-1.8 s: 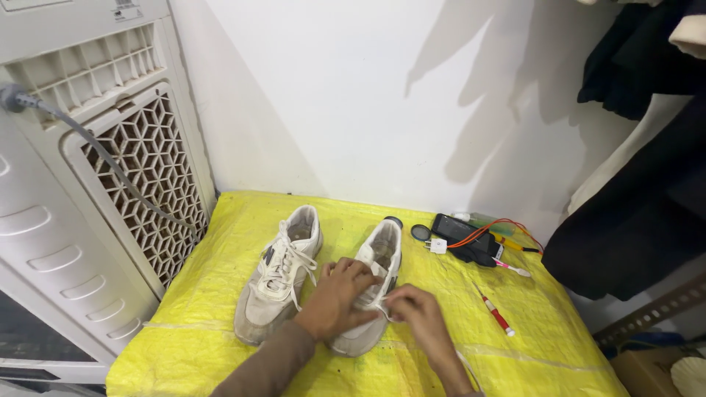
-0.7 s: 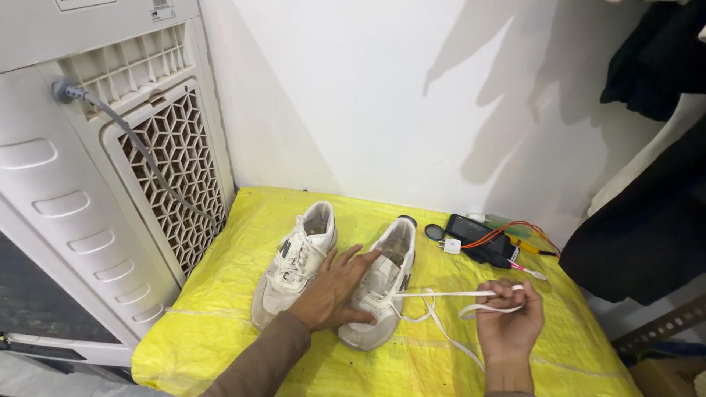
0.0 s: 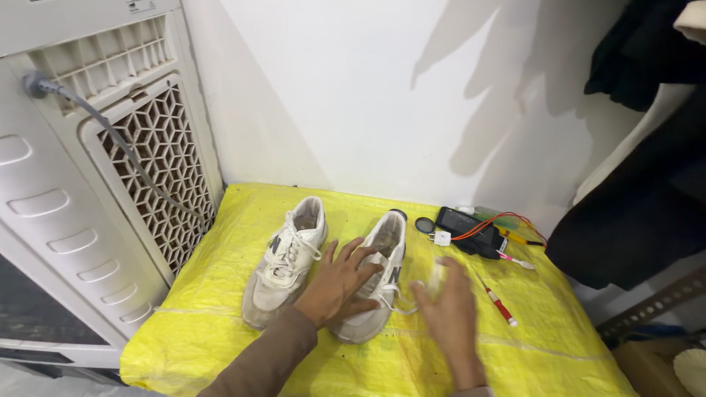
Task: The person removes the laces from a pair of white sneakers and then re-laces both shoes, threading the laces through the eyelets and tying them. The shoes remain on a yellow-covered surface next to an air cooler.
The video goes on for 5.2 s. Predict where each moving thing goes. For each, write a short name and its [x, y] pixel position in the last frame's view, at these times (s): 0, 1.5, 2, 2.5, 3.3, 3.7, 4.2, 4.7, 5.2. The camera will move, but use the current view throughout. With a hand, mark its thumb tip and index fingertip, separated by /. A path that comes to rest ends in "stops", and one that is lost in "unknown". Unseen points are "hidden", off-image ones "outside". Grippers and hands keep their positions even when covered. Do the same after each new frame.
white shoelace: [406, 302] [427, 305] [382, 287] [390, 286] [383, 290] [377, 293] [362, 285] [357, 284] [353, 286]
left hand: [376, 307]/[380, 265] [410, 321]/[408, 315] [368, 261]/[376, 261] [364, 273]/[363, 256] [373, 257]/[372, 255] [364, 285]/[355, 261] [352, 280]/[351, 269] [346, 256]/[346, 258] [336, 250]/[333, 244]
right hand: [420, 286]/[445, 265] [453, 288]/[462, 264] [376, 288]/[378, 281] [398, 263]/[393, 255] [401, 261]/[397, 245] [381, 282]/[384, 284] [362, 277]/[361, 279] [368, 274]/[370, 262] [387, 280]/[388, 275]

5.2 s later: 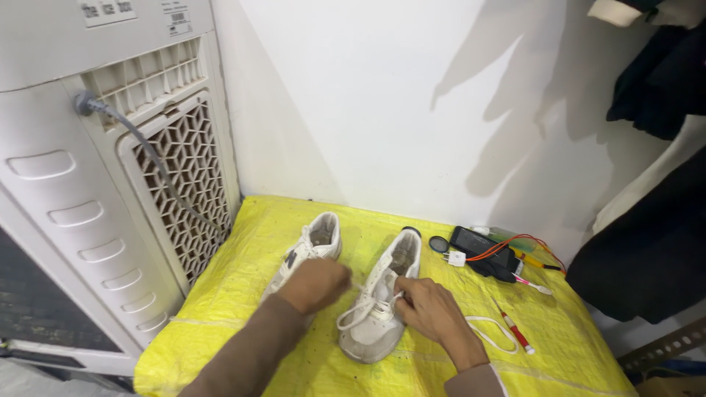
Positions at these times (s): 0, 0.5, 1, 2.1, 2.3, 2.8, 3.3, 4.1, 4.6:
white shoelace: [363, 302] [366, 291] [402, 305] [381, 285] [381, 287] [390, 283] [400, 298] [396, 295] [396, 302]
left hand: [349, 265]/[345, 259] [336, 231]/[324, 216] [379, 303]/[381, 265] [354, 259]/[360, 250] [341, 267]/[336, 258] [381, 283]/[382, 279] [399, 299]/[401, 283] [394, 295]/[390, 294] [392, 302]/[393, 295]
right hand: [398, 298]/[399, 292] [402, 301]/[404, 295] [422, 312]/[427, 293] [393, 298]/[386, 291] [429, 290]/[422, 290] [407, 286]/[405, 286] [395, 291]/[395, 249] [403, 295]/[404, 289] [405, 306]/[407, 301]

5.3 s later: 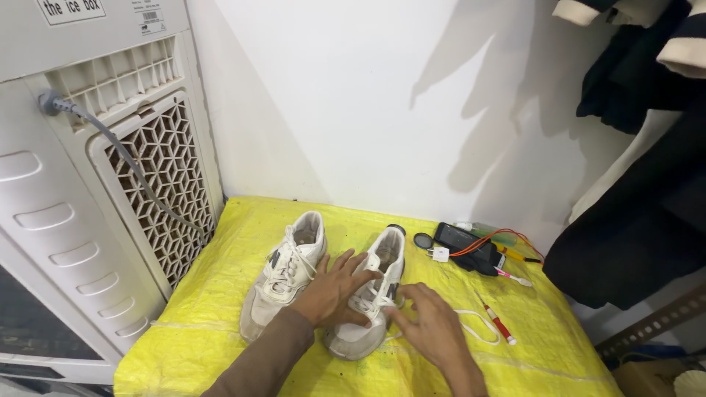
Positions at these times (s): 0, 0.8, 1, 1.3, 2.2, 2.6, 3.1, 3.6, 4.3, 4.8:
white shoelace: [387, 302] [440, 305] [424, 306] [407, 281] [375, 280] [372, 304] [372, 298] [361, 296] [359, 296] [357, 281]
left hand: [368, 326]/[378, 274] [393, 309]/[393, 301] [400, 322]/[398, 311] [373, 247]/[371, 255] [366, 267]/[376, 257] [379, 290]/[376, 258] [366, 296]/[362, 266] [356, 293]/[354, 275] [350, 250]/[354, 254] [303, 228]/[312, 237]
right hand: [399, 309]/[405, 293] [464, 267]/[470, 260] [423, 307]/[425, 300] [426, 308]/[420, 307] [388, 274]/[379, 265] [374, 281]/[375, 272] [382, 291]/[378, 283] [366, 287]/[364, 285] [382, 283]/[372, 267] [393, 283]/[378, 269]

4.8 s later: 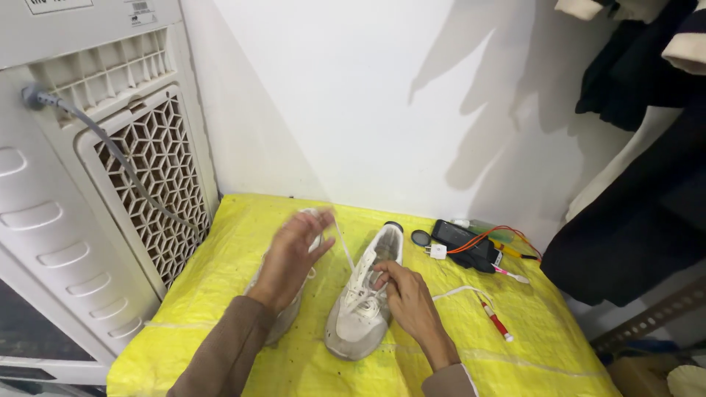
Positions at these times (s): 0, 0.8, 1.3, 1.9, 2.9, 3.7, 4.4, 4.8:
white shoelace: [359, 280] [366, 280] [363, 282] [375, 275] [384, 286] [388, 291] [439, 293] [390, 294]
left hand: [305, 226]/[314, 235] [356, 291]/[366, 253] [357, 256]/[354, 251] [325, 240]/[324, 235] [390, 292]/[387, 280] [384, 287]/[385, 284] [380, 313]/[381, 275] [381, 305]/[380, 280]
right hand: [395, 282]/[380, 268] [392, 283]/[380, 266] [385, 293]/[380, 277] [425, 283]/[417, 275] [389, 282]/[387, 252] [397, 286]/[395, 282] [496, 266]/[481, 266] [390, 296]/[398, 297]

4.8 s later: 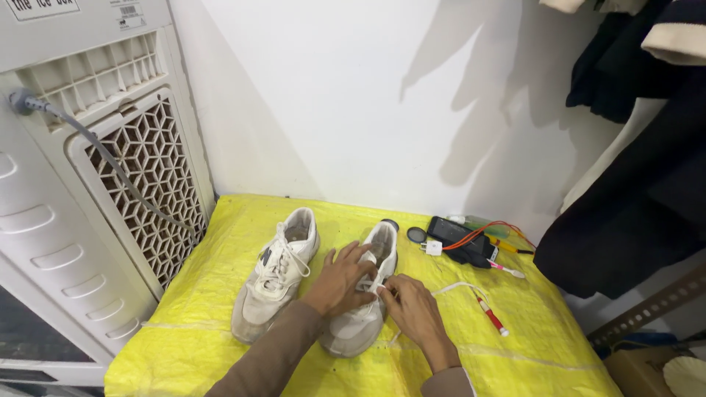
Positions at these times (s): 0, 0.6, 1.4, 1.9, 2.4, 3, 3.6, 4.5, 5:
white shoelace: [381, 290] [420, 306] [402, 304] [409, 300] [389, 253] [376, 288] [359, 285] [356, 285] [349, 271]
left hand: [372, 302]/[370, 277] [374, 295]/[364, 266] [381, 316]/[388, 297] [372, 278]/[374, 255] [357, 264]/[360, 274] [366, 278]/[354, 261] [350, 269]/[352, 267] [351, 275]/[353, 268] [313, 229]/[320, 232]
right hand: [380, 292]/[389, 293] [439, 280]/[445, 292] [408, 308]/[408, 297] [417, 262]/[407, 258] [416, 238]/[414, 209] [381, 271]/[377, 266] [366, 277]/[369, 274] [362, 280]/[361, 290] [379, 271]/[369, 265]

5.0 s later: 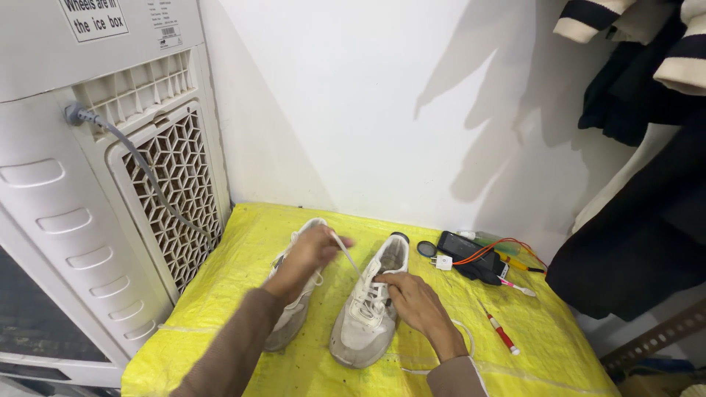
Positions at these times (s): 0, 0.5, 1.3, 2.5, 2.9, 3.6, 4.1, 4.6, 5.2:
white shoelace: [363, 283] [360, 280] [390, 302] [385, 293] [392, 295] [404, 295] [409, 299] [401, 309] [402, 287]
left hand: [330, 240]/[336, 243] [324, 246]/[328, 256] [369, 274]/[371, 273] [372, 284]/[373, 282] [380, 286]/[381, 287] [379, 320]/[385, 281] [380, 305]/[379, 264] [381, 321]/[398, 294] [376, 308]/[371, 285]
right hand: [392, 285]/[382, 277] [403, 287]/[395, 285] [413, 316]/[415, 310] [396, 288]/[393, 268] [400, 291]/[398, 282] [440, 272]/[431, 279] [438, 277]/[447, 268] [400, 307]/[397, 308] [402, 270]/[394, 259]

